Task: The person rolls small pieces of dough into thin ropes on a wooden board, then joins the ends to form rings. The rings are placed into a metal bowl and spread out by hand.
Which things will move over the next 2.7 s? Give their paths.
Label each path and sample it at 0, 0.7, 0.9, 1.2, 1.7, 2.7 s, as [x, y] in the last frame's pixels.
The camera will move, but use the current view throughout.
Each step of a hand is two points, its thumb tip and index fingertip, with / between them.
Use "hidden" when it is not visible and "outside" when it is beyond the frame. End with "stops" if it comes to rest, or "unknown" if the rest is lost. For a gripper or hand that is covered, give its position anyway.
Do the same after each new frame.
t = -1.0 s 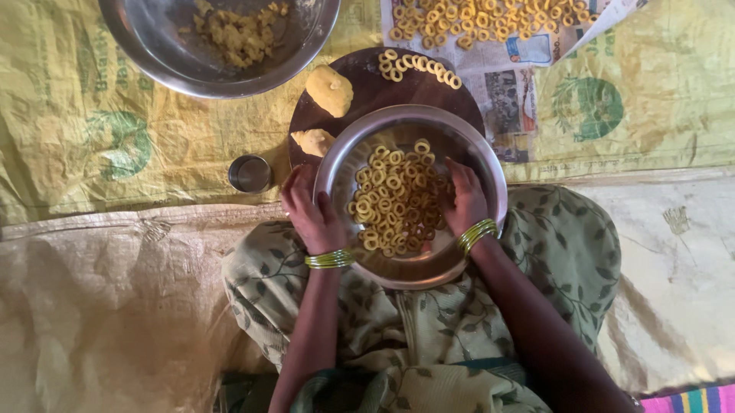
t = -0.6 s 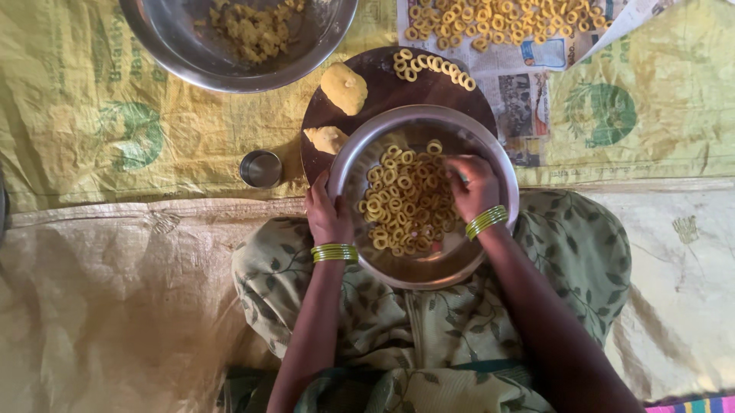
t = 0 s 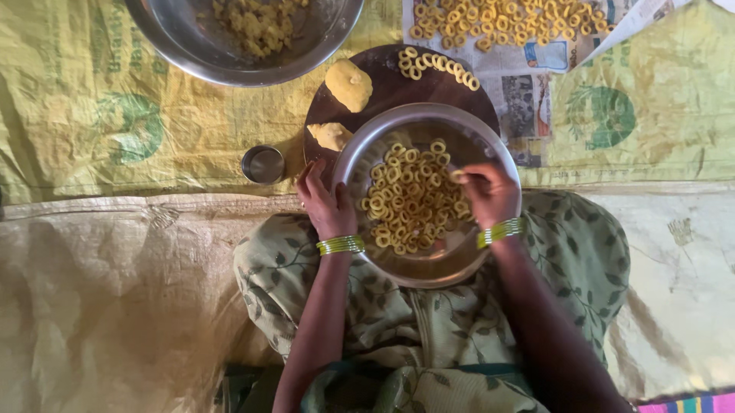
pile of yellow dough rings: [413, 197] [411, 197] [422, 191] [421, 194] [426, 195] [430, 190]
left hand: [340, 185]/[320, 161] [354, 183]/[348, 163] [351, 195]/[339, 166] [349, 197]/[337, 166] [395, 211]/[394, 189] [385, 203]/[379, 195]
right hand: [463, 178]/[467, 170] [443, 218]/[432, 202] [383, 243]/[374, 225] [424, 220]/[418, 207] [439, 213]/[437, 208] [406, 247]/[401, 236]

